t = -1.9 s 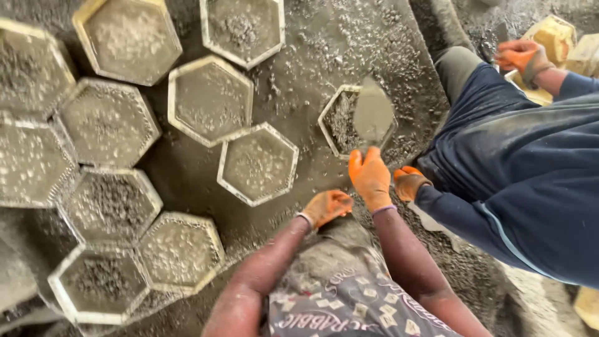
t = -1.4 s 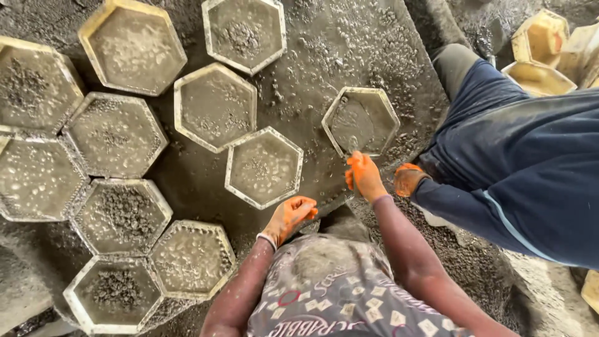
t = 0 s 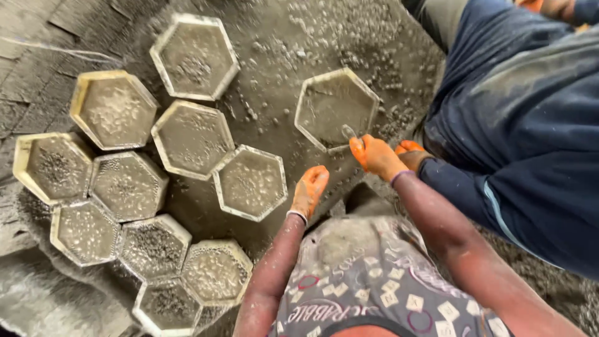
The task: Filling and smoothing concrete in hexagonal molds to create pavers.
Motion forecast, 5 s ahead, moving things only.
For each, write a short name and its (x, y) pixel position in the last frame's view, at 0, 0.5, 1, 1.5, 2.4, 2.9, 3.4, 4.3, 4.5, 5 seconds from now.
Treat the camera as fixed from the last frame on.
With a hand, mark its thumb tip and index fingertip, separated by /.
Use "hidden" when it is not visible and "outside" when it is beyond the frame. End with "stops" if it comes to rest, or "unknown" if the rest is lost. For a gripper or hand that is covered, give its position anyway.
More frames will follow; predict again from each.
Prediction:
metal trowel: (339, 120) (340, 139) (357, 142) (357, 163) (400, 147) (420, 91) (417, 78) outside outside (384, 7)
pale hexagonal mold: (337, 110) (337, 110) (315, 104) (361, 54) hidden hidden hidden hidden hidden hidden
white hexagonal mold: (195, 58) (195, 58) (195, 58) (195, 58) (195, 58) (206, 61) (216, 62) (205, 36) (199, 48) (271, 34)
left hand: (331, 180)/(330, 178) (329, 172)/(330, 178) (323, 134)/(331, 144) (307, 127)/(308, 122) (224, 94)/(237, 103) (221, 95)/(232, 98) (226, 106)/(236, 111) (228, 85)/(237, 83) (218, 92)/(226, 91) (291, 72)/(303, 82)
right hand: (356, 145)/(365, 151) (357, 166)/(354, 159) (370, 182)/(364, 186) (369, 194)/(369, 192) (402, 166)/(396, 174) (416, 109)/(411, 122) (411, 99)/(410, 110) outside/(398, 14) outside/(376, 12) (395, 58)/(387, 68)

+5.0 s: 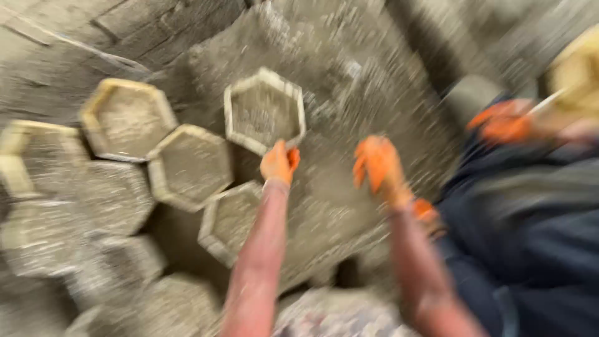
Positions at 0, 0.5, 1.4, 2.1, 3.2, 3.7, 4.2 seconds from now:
metal trowel: (360, 108) (357, 132) (346, 116) (352, 215) (300, 49) (270, 25) (319, 187)
white hexagonal mold: (265, 112) (362, 193) stops
left hand: (281, 142)/(291, 152) (342, 190)/(344, 201) (316, 232)/(320, 231) (303, 204)/(301, 198) (279, 5)/outside (265, 17)/(265, 3) (301, 178)/(302, 167)
right hand: (366, 149)/(360, 155) (355, 173)/(365, 174) (348, 150)/(359, 149) (355, 239)/(356, 244) (298, 64)/(301, 78) (262, 50)/(266, 57) (317, 220)/(316, 220)

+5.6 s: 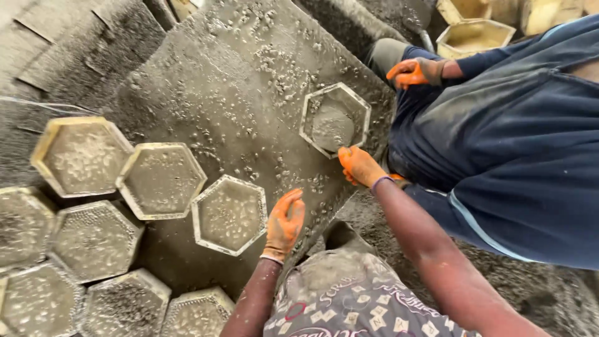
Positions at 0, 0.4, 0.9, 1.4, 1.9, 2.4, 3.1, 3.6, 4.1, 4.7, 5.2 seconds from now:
metal trowel: (334, 131) (345, 120) (346, 112) (322, 174) (341, 201) (365, 122) outside outside (310, 110) (318, 127) (326, 168)
white hexagonal mold: (230, 215) (230, 215) (230, 215) (247, 186) (248, 199) (293, 138) (317, 125) stops
left hand: (298, 206)/(297, 196) (290, 215)/(287, 207) (268, 221)/(265, 214) (218, 220)/(209, 219) (221, 229)/(205, 225) (276, 157)/(264, 155) outside outside (272, 112)/(270, 103) (269, 172)/(266, 166) (298, 168)/(291, 162)
right hand: (340, 151)/(342, 161) (350, 136)/(352, 148) (351, 131)/(355, 142) (343, 195)/(348, 200) (361, 225)/(363, 226) (365, 145)/(366, 153) (290, 2)/(300, 11) (282, 15)/(286, 24) (319, 140)/(328, 130) (329, 143)/(325, 148) (343, 180)/(345, 191)

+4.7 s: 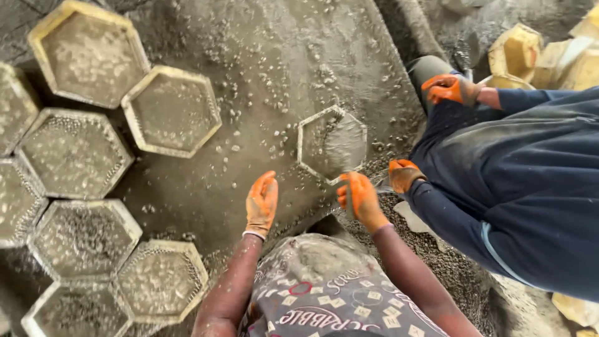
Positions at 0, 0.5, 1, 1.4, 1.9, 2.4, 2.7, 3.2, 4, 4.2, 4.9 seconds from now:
metal trowel: (344, 150) (342, 199) (352, 210) (317, 207) (321, 215) (327, 205) (325, 187) (279, 194) (260, 219) (261, 215) (321, 190)
white hexagonal mold: (332, 144) (332, 144) (331, 116) (338, 108) (338, 108) hidden hidden hidden hidden hidden hidden
cream hexagonal mold: (171, 111) (171, 111) (171, 111) (165, 127) (220, 146) (286, 54) (286, 54) (286, 54) (286, 54) (286, 54) hidden
yellow hexagonal mold: (89, 53) (89, 53) (89, 53) (89, 53) (89, 53) (89, 53) (44, 85) (220, 187) (251, 212) (251, 212) (266, 223)
left hand: (274, 183)/(272, 174) (306, 187)/(299, 178) (319, 152)/(316, 150) (138, 183)/(145, 194) (224, 177)/(225, 186) (95, 98)/(107, 103) (85, 82)/(95, 92) (238, 207)/(243, 216) (248, 251)/(248, 248) (239, 254)/(237, 250) (247, 240)/(233, 237)
right hand: (352, 172)/(344, 176) (359, 220)/(355, 230) (367, 237)/(361, 241) (339, 236)/(336, 238) (343, 243)/(341, 247) (347, 230)/(345, 233) (337, 223)/(338, 219) (302, 214)/(300, 205) (297, 234)/(292, 234) (290, 231)/(291, 228) (341, 231)/(340, 222)

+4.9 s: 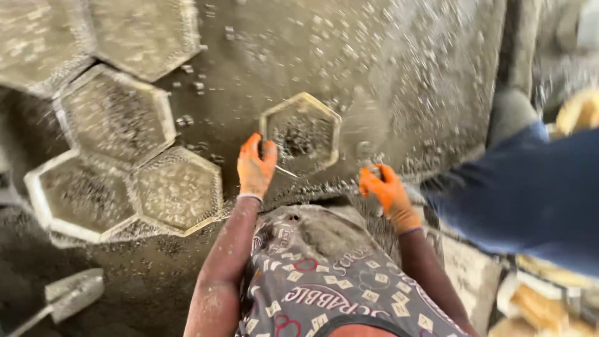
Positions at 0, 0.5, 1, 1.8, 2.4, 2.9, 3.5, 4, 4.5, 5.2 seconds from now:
metal trowel: (363, 131) (507, 71) (547, 18) (436, 99) (372, 145) (475, 109) (443, 157) (354, 151) (348, 160) (352, 107)
yellow hexagonal mold: (299, 136) (308, 132) (303, 115) (269, 124) (362, 31) (448, 11) stops
left hand: (271, 144)/(258, 136) (278, 132)/(268, 139) (274, 132)/(275, 143) (250, 150)/(249, 155) (340, 71)/(338, 86) (404, 75)/(396, 71) (335, 130)/(337, 116) (330, 131)/(329, 110) (326, 128)/(326, 107) (349, 112)/(348, 90)
right hand: (365, 178)/(364, 171) (484, 112)/(493, 108) (503, 52)/(525, 45) (531, 19)/(542, 16) (387, 191)/(392, 174) (444, 156)/(459, 147) (411, 184)/(419, 184) (333, 192)/(343, 189) (346, 198)/(340, 193) (353, 153)/(342, 148)

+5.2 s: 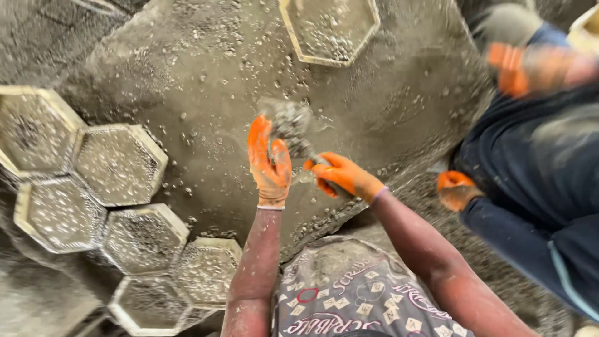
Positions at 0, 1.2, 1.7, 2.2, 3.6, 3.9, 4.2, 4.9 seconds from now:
metal trowel: (293, 131) outside (337, 5) (342, 33) (325, 109) (332, 95) (346, 98) (320, 99)
cream hexagonal mold: (208, 272) (208, 272) (208, 272) (202, 268) (255, 188) (255, 165) stops
left hand: (282, 142)/(271, 124) (296, 181)/(288, 174) (290, 213)/(283, 208) (246, 272)/(241, 276) (285, 196)/(264, 192) (276, 212)/(258, 210) (283, 232)/(267, 231) (287, 232)/(274, 229)
right hand: (316, 170)/(309, 168) (361, 16)/(355, 32) (345, 28)/(349, 41) (353, 50)/(354, 65) (348, 148)/(349, 140) (352, 137)/(356, 130) (360, 131)/(363, 124) (341, 136)/(342, 126)

